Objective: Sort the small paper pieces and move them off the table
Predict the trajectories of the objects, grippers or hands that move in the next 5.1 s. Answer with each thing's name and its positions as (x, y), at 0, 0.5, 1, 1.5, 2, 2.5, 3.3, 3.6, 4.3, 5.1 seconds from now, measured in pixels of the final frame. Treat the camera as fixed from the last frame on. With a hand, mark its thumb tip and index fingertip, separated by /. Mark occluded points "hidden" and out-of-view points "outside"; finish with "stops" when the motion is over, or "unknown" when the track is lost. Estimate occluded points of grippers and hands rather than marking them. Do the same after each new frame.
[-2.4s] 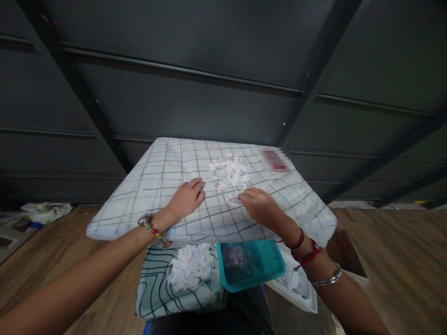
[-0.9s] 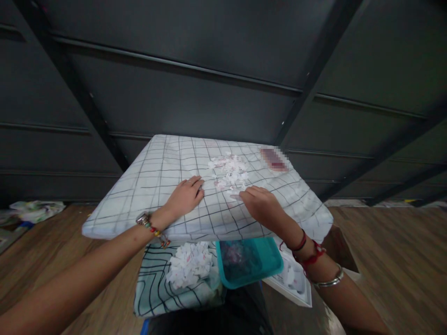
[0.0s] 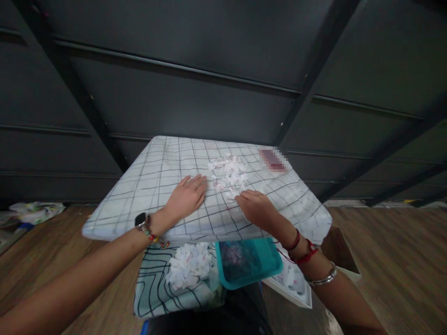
metal tweezers: (234, 198) (235, 202) (216, 205) (253, 219) (252, 225) (232, 200) (236, 198) (233, 195) (246, 219) (242, 212)
left hand: (205, 193)/(209, 186) (209, 210)/(209, 195) (201, 204)/(204, 191) stops
right hand: (241, 200)/(241, 205) (242, 203)/(241, 209) (224, 207)/(222, 209) (259, 218)/(253, 221) (258, 225)/(254, 227) (237, 200)/(239, 204) (243, 200)/(244, 205) (243, 199)/(242, 203) (256, 220)/(252, 224) (252, 215)/(248, 218)

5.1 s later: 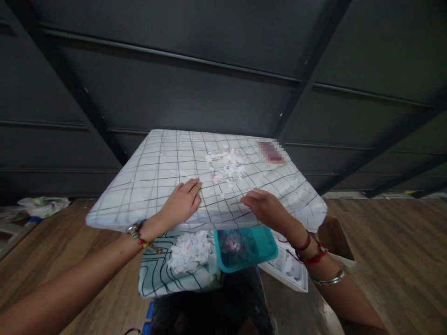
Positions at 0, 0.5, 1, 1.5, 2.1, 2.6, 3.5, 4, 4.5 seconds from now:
metal tweezers: (239, 202) (238, 194) (227, 191) (225, 200) (241, 176) (240, 181) (253, 190) (260, 184) (259, 186)
left hand: (199, 195)/(203, 184) (199, 195)/(202, 184) (199, 195)/(202, 184) (198, 195)/(202, 184) (200, 195)/(203, 185) (224, 202)/(224, 188) stops
right hand: (248, 204)/(244, 207) (245, 199)/(242, 202) (234, 192)/(234, 196) (232, 203)/(231, 208) (247, 179)/(245, 182) (250, 184)/(248, 186) (261, 190)/(258, 195) (267, 185)/(265, 187) (269, 190)/(267, 194)

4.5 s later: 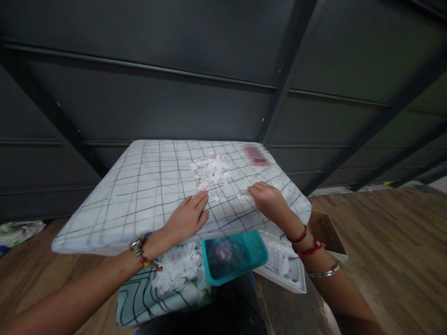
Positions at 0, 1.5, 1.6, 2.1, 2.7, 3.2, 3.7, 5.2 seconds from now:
metal tweezers: (244, 192) (236, 212) (227, 213) (225, 197) (219, 202) (219, 201) (229, 195) (229, 206)
small white paper piece: hidden hidden hidden hidden (213, 203) (213, 203) (226, 196) (224, 208)
left hand: (208, 211)/(209, 197) (204, 208)/(208, 195) (202, 209)/(205, 195) (196, 206)/(198, 189) stops
right hand: (253, 195)/(252, 198) (246, 215)/(241, 218) (234, 217)/(230, 220) (231, 200)/(231, 204) (227, 205)/(226, 210) (229, 203)/(229, 208) (238, 199)/(238, 204) (235, 210)/(235, 212)

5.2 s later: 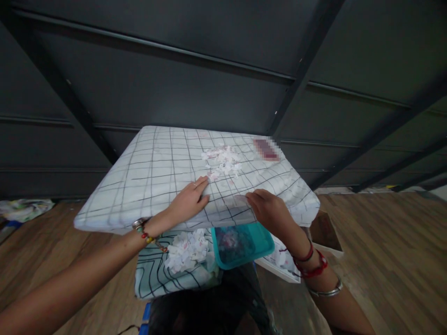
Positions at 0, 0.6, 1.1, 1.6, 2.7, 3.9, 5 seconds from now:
metal tweezers: (242, 196) (234, 196) (234, 195) (212, 201) (232, 185) (213, 180) (219, 182)
small white paper piece: (237, 198) (230, 199) (230, 198) (211, 207) hidden hidden hidden
left hand: (209, 196)/(210, 181) (188, 195)/(187, 181) (188, 195)/(187, 182) (182, 197)/(179, 182) (209, 189)/(203, 174) (203, 188)/(201, 173) (204, 189)/(202, 175)
right hand: (249, 200)/(248, 203) (239, 199)/(240, 203) (241, 197)/(243, 201) (216, 203)/(218, 208) (237, 185)/(235, 187) (220, 183)/(220, 185) (226, 184)/(225, 187)

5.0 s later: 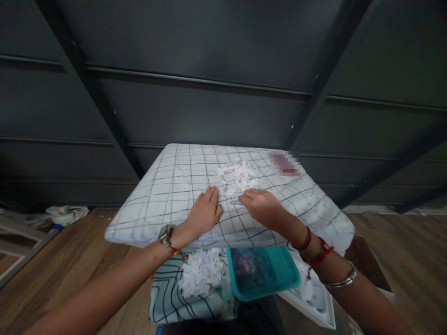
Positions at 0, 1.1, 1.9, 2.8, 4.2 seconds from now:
metal tweezers: (235, 199) (222, 194) (224, 202) (230, 203) (229, 213)
left hand: (220, 205)/(218, 190) (212, 204)/(210, 191) (212, 205)/(210, 191) (210, 205)/(209, 191) (207, 206)/(207, 192)
right hand: (244, 201)/(242, 204) (235, 197)/(232, 198) (236, 204)/(234, 208) (237, 203)/(239, 207) (239, 216)/(238, 222)

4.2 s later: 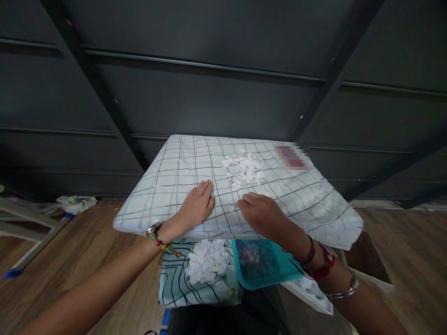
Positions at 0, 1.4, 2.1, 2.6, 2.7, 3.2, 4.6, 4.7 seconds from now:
metal tweezers: (236, 205) (227, 195) (260, 195) (275, 192) (276, 196) (272, 190) (273, 192) (267, 191)
left hand: (213, 197)/(213, 183) (212, 197)/(209, 185) (225, 200)/(223, 185) (230, 200)/(226, 185) stops
right hand: (246, 208)/(245, 214) (237, 194)/(234, 195) (270, 196)/(267, 198) (282, 193)/(281, 196) (286, 197)/(283, 199) (282, 190)/(279, 193) (284, 193)/(282, 199) (277, 192)/(276, 196)

